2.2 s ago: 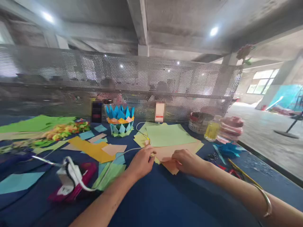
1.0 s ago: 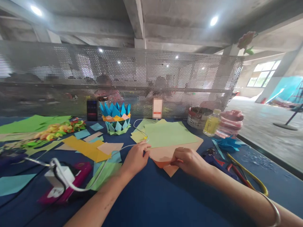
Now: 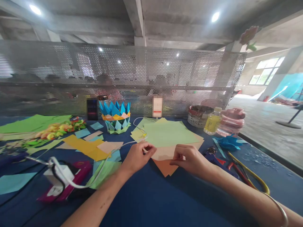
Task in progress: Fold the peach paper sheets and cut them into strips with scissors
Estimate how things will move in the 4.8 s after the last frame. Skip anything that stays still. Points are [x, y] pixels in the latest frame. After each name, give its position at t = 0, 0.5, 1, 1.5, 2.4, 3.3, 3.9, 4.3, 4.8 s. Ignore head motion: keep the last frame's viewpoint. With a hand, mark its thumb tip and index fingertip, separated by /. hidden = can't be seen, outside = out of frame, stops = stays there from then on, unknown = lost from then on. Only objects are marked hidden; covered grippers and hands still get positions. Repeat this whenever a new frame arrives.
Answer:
peach paper sheets: [169, 152] [168, 153] [163, 137] [169, 152] [157, 156] stops
large light green paper sheet: [168, 134] [168, 134] [168, 134] [168, 134] [159, 131] [164, 140] [148, 165] [150, 163] [165, 138]
white charging cable: [127, 144] [127, 144] [127, 144] [127, 144] [127, 144] [118, 139] [122, 140] stops
left hand: [155, 148]/[155, 150] [156, 149]/[157, 154] [134, 129]/[135, 130] [148, 146]/[150, 146] [137, 145]/[140, 134] [130, 138]/[132, 127] [137, 142]/[140, 139] [138, 144]/[141, 142] [136, 142]/[139, 136]
right hand: [171, 161]/[178, 162] [170, 156]/[175, 158] [183, 137]/[183, 140] [195, 144]/[191, 148] [160, 144]/[160, 141] [180, 147]/[179, 153] [169, 168]/[166, 171] [170, 168]/[166, 169] [183, 142]/[178, 144]

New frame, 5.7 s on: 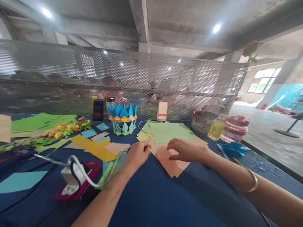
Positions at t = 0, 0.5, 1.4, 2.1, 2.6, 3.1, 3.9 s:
peach paper sheets: [172, 159] [174, 158] [174, 161] [181, 160] [178, 156] [182, 157] [188, 158]
white charging cable: [128, 148] [133, 144] stops
left hand: [149, 147]/[151, 152] [152, 149]/[156, 150] [154, 150]/[158, 151] [169, 174]/[171, 170] [168, 164]/[171, 170] [166, 155]/[163, 159] [166, 155]/[167, 159]
right hand: [171, 156]/[168, 150] [176, 155]/[173, 157] [172, 156]/[170, 154] [181, 152]/[172, 152] [181, 148]/[172, 146] [180, 153]/[178, 156] [182, 156]/[181, 161]

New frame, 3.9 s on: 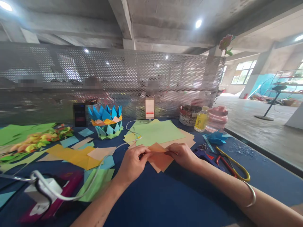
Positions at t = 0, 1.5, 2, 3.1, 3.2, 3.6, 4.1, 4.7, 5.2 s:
peach paper sheets: [160, 153] [159, 154] [158, 155] [159, 155] [161, 147] [151, 128] [168, 151] [162, 151] [164, 142]
left hand: [150, 152]/[151, 156] [152, 155]/[153, 158] [150, 155]/[153, 156] [146, 158]/[158, 152] [141, 146]/[148, 143] [123, 131]/[122, 128] [140, 143]/[145, 144] [131, 135]/[131, 123] [112, 128]/[131, 121]
right hand: [167, 151]/[167, 156] [166, 154]/[161, 152] [164, 165]/[168, 164] [162, 162]/[164, 151] [171, 150]/[173, 138] [195, 125]/[185, 128] unknown

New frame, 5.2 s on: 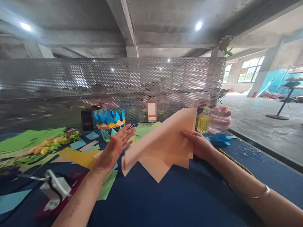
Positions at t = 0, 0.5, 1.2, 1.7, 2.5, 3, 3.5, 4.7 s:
peach paper sheets: [165, 144] [175, 163] [164, 133] [142, 113] [160, 136] [159, 138] [157, 140] [168, 173]
left hand: [114, 131]/[132, 125] [159, 199]/[159, 143] [164, 172]/[142, 132] [135, 138]/[133, 134] [140, 144]/[138, 139] [141, 144]/[139, 140] [142, 145]/[142, 143] [141, 165]/[143, 157]
right hand: [182, 133]/[180, 131] [184, 138]/[183, 136] [172, 111]/[174, 115] [170, 105]/[167, 107] [186, 138]/[182, 132] [184, 142]/[179, 135] [181, 144]/[177, 137] [190, 156]/[186, 139]

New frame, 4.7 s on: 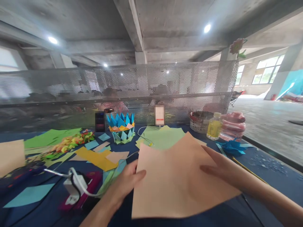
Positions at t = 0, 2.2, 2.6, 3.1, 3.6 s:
dark blue glue gun: hidden [233, 163] [227, 158] [223, 165] [223, 165]
left hand: [150, 169]/[152, 161] [150, 186]/[149, 175] [148, 182]/[146, 171] [145, 185]/[141, 173] [135, 211]/[139, 193]
right hand: [199, 164]/[195, 145] [238, 168]/[234, 158] [234, 172]/[229, 162] [233, 170]/[229, 164] [189, 208]/[178, 191]

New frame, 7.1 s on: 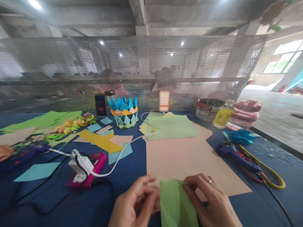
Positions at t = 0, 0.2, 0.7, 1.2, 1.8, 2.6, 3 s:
peach paper sheets: [185, 164] [185, 164] [185, 164] [185, 164] [187, 163] [181, 175] [181, 176]
small green paper square: [178, 203] [184, 191] [184, 192] [184, 193] [184, 193] [165, 209] [161, 213]
right hand: [187, 185]/[186, 190] [192, 176]/[190, 180] [191, 178]/[189, 179] [192, 179]/[189, 179] [192, 180]/[189, 181] [171, 184]/[169, 185] [167, 188]/[164, 187]

